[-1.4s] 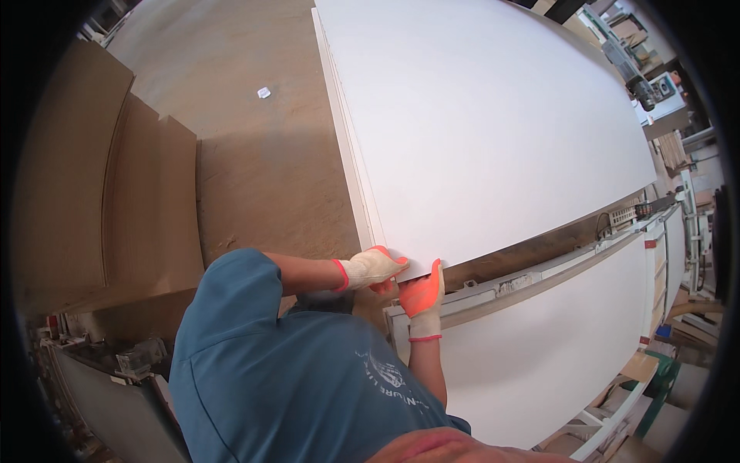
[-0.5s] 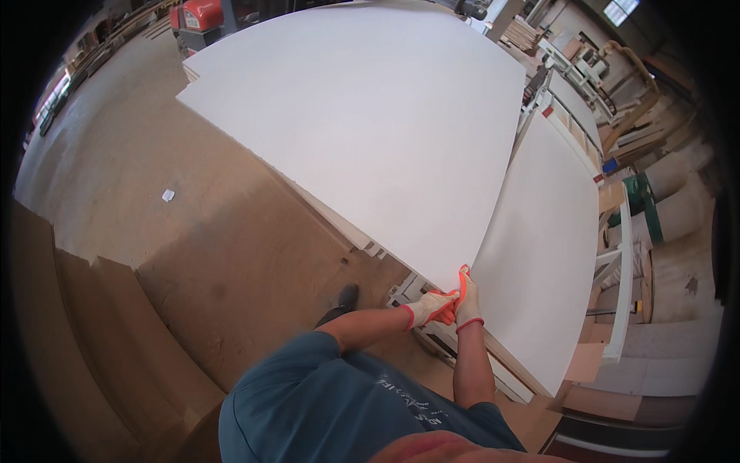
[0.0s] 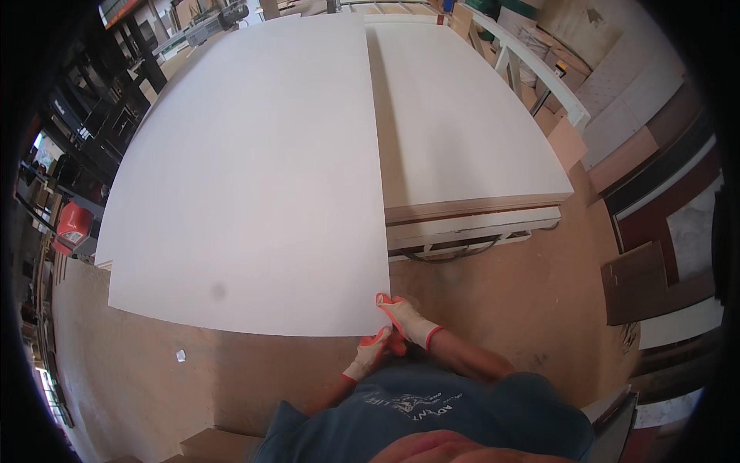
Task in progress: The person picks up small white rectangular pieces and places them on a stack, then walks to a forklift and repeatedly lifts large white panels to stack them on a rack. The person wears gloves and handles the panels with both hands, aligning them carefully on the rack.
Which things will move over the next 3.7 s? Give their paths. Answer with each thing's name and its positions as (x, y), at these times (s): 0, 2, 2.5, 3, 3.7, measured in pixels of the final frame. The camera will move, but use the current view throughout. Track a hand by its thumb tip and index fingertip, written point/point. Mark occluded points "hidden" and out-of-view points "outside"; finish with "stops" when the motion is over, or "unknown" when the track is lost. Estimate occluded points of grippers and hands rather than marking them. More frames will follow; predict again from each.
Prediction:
large white panel: (260, 162) (270, 158) (313, 132) (281, 168) (377, 145)
left hand: (386, 326)/(391, 324) (250, 351)/(255, 335) (229, 337)/(237, 324) (227, 348)/(231, 342) (397, 210)/(404, 206)
right hand: (376, 299)/(378, 303) (350, 211)/(341, 215) (434, 132)/(427, 137) (437, 148)/(433, 146) (430, 185)/(423, 187)

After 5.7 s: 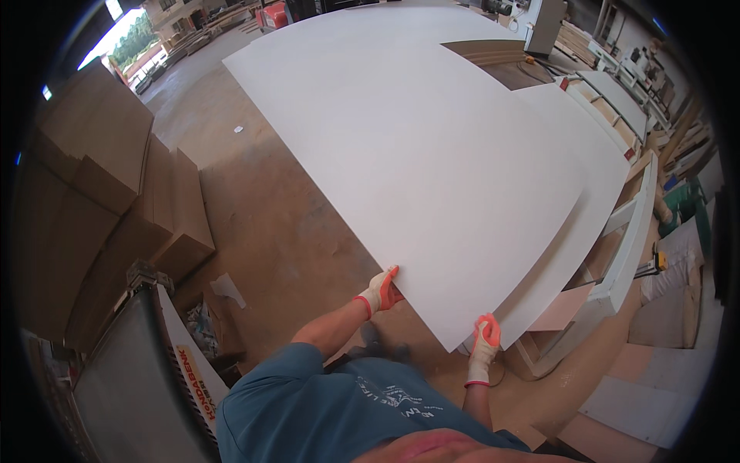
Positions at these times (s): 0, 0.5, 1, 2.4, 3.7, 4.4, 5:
large white panel: (410, 162) (397, 157) (382, 198) (291, 171) (310, 117) (356, 124) (462, 168)
left hand: (398, 266)/(404, 268) (363, 293)/(378, 297) (320, 353)/(335, 351) (179, 279)/(193, 273) (182, 158)/(192, 159) (235, 102)/(245, 108) (309, 158)/(321, 168)
right hand: (485, 321)/(487, 315) (438, 327)/(444, 314) (379, 329)/(370, 324) (329, 332)/(345, 325) (280, 275)/(296, 277) (317, 269)/(319, 267) (418, 315)/(404, 320)

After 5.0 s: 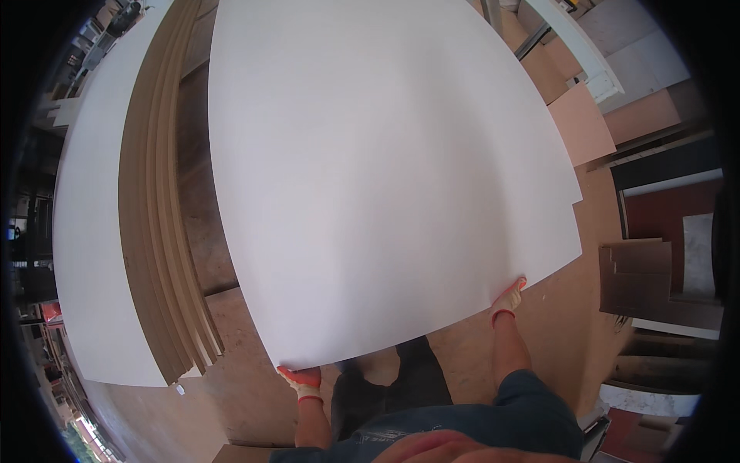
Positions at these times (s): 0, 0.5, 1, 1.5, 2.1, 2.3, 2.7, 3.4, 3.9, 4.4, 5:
large white panel: (376, 145) (381, 139) (400, 141) (379, 137) (332, 113) stops
large white panel: (90, 214) (90, 214) (90, 214) (90, 214) (96, 322) (77, 326) (85, 325) (122, 267) (159, 321) (113, 316) (184, 227)
left hand: (275, 365)/(287, 345) (262, 329)/(272, 307) (261, 312)/(272, 300) (268, 313)/(272, 308) (169, 380)/(191, 386) (178, 379)/(197, 384) (195, 356)/(211, 356) (225, 372)/(240, 366) (234, 423)/(242, 416) (179, 432)/(181, 418) (206, 413)/(208, 392)
right hand: (523, 276)/(511, 284) (532, 241)/(518, 248) (534, 228)/(526, 236) (529, 222)/(516, 228) (397, 295)/(400, 303) (316, 335)/(323, 326) (176, 330)/(181, 340) (329, 222)/(327, 218) (454, 211)/(432, 209) (381, 312)/(368, 309) (444, 329)/(421, 316)

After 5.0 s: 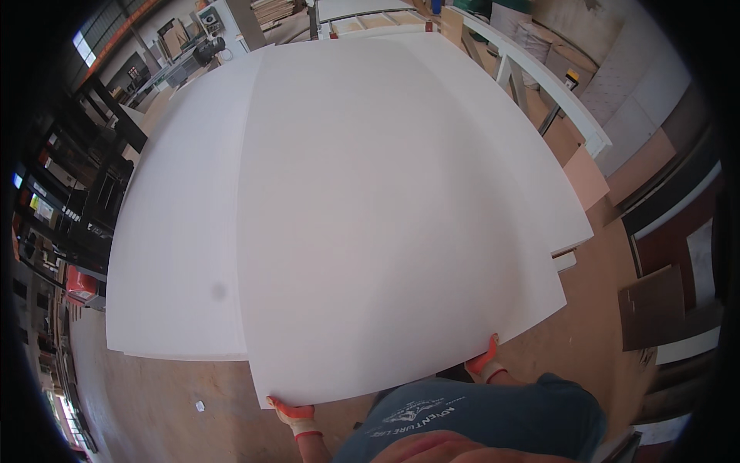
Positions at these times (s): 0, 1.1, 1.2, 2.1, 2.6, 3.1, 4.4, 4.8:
large white panel: (376, 191) (444, 180) (445, 179) (418, 187) (348, 195) stops
large white panel: (179, 214) (179, 214) (179, 214) (179, 214) (217, 279) (208, 274) (312, 252) (281, 241)
left hand: (267, 396)/(275, 378) (364, 249)/(351, 246) (362, 247)/(349, 243) (366, 261)/(358, 263) (250, 357)/(265, 366) (283, 338)/(299, 345) (286, 419)/(292, 417) (206, 417)/(214, 406)
right hand: (494, 331)/(477, 323) (479, 244)/(493, 237) (478, 238)/(492, 231) (473, 226)/(486, 221) (450, 242)/(461, 242) (281, 318)/(278, 327) (502, 255)/(493, 256) (460, 337)/(444, 337)

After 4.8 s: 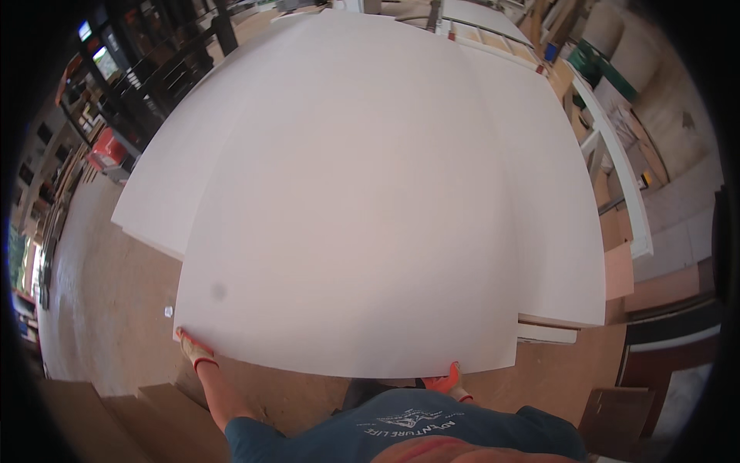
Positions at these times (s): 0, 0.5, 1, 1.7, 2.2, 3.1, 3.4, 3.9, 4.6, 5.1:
large white panel: (353, 191) (439, 196) (519, 189) (500, 183) (502, 194) (485, 184) stops
large white panel: (173, 168) (173, 168) (173, 168) (173, 168) (173, 168) (267, 183) (256, 180) (267, 194) (290, 195) (294, 237)
left hand: (179, 326)/(191, 318) (286, 343)/(284, 345) (376, 331)/(380, 343) (412, 219)/(401, 208) (410, 218)/(400, 210) (264, 288)/(276, 300) (281, 287)/(295, 303) (315, 277)/(325, 287) (422, 288)/(430, 298) (453, 369)/(457, 375)
right hand: (455, 357)/(441, 351) (492, 376)/(477, 365) (523, 340)/(508, 338) (487, 284)/(502, 279) (488, 284)/(502, 279) (489, 263)/(499, 262) (416, 247)/(416, 249) (314, 253)/(308, 261) (415, 265)/(413, 273) (448, 345)/(446, 348)

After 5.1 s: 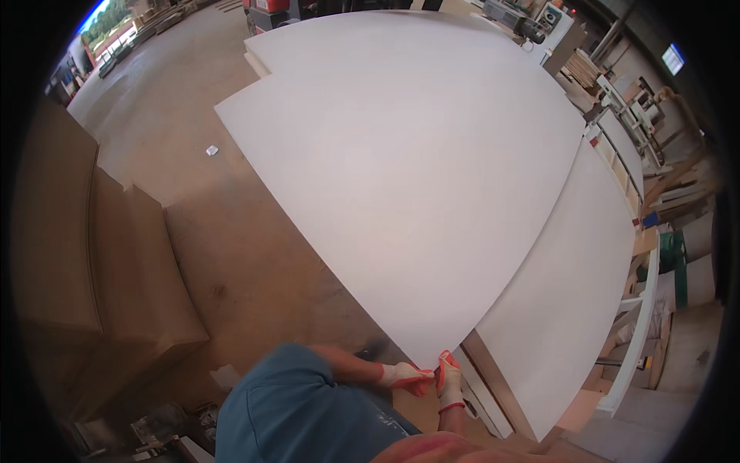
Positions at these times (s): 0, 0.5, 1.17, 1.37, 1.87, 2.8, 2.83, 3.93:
large white panel: (416, 168) (394, 174) (451, 165) (451, 172) (402, 151) (514, 222) (514, 222) (541, 300)
left hand: (431, 372)/(428, 380) (230, 317)/(235, 324) (177, 246)/(189, 244) (181, 223)/(193, 222) (168, 179)/(173, 181) (471, 313)/(469, 320) (484, 314)/(481, 321) (473, 333)/(472, 330)
right hand: (442, 350)/(437, 351) (415, 315)/(405, 310) (514, 278)/(509, 275) (488, 298)/(491, 302) (487, 289)/(482, 284) (506, 340)/(493, 335) (510, 350)/(499, 346) (549, 420)/(544, 409)

